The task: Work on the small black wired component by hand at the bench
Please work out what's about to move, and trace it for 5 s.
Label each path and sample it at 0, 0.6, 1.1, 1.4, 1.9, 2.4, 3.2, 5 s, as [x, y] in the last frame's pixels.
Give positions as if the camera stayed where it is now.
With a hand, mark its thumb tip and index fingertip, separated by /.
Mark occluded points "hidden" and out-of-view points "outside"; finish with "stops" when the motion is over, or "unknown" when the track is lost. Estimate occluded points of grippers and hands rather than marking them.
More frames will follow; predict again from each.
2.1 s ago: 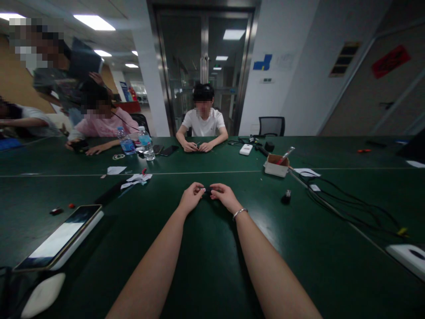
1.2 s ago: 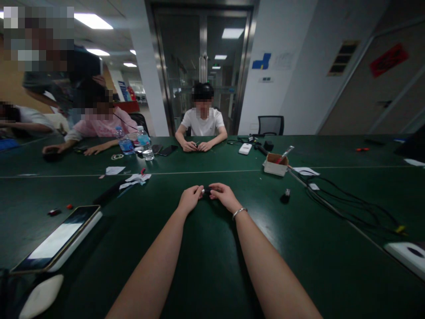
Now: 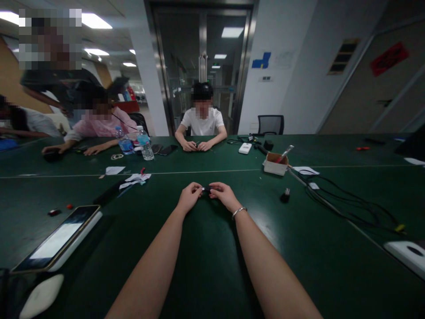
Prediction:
black charger block: [207, 190] [208, 190] [210, 192] [211, 191] [210, 193] [211, 192] hidden [113, 220]
black charger block with metal prongs: [285, 195] [285, 195] [285, 195] [285, 195] [285, 195] [285, 195] [285, 195] [211, 190]
left hand: [201, 188]/[202, 188] [202, 189]/[203, 187] [203, 188]/[205, 185] [204, 190]/[208, 185] [202, 186]/[201, 187] [199, 182]/[198, 182] [140, 196]/[141, 199] [112, 213]/[106, 211]
right hand: [209, 191]/[209, 185] [210, 192]/[209, 185] [208, 198]/[206, 191] [207, 198]/[206, 191] [206, 199]/[205, 192] [207, 196]/[206, 191] [285, 187]/[294, 184] [208, 194]/[207, 192]

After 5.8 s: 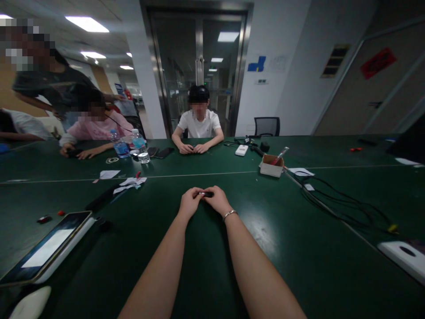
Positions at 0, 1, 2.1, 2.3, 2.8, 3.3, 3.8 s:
left hand: [202, 194]/[204, 192] [203, 190]/[201, 196] [210, 191]/[210, 197] [207, 191]/[208, 200] [204, 186]/[201, 199] [202, 185]/[197, 198] [200, 185]/[197, 199]
right hand: [204, 197]/[203, 192] [207, 194]/[207, 188] [216, 183]/[212, 189] [213, 185]/[213, 191] [210, 185]/[209, 187] [209, 187]/[207, 187] [207, 192]/[206, 182]

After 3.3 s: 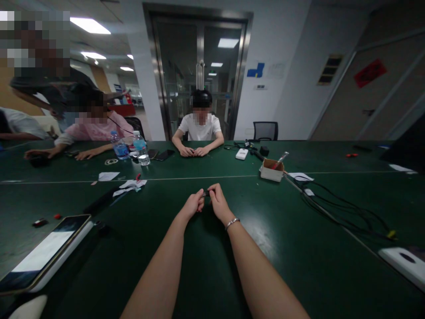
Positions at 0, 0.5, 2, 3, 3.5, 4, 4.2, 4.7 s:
left hand: [204, 189]/[199, 203] [202, 189]/[199, 204] [201, 193]/[202, 195] [201, 194]/[202, 192] stops

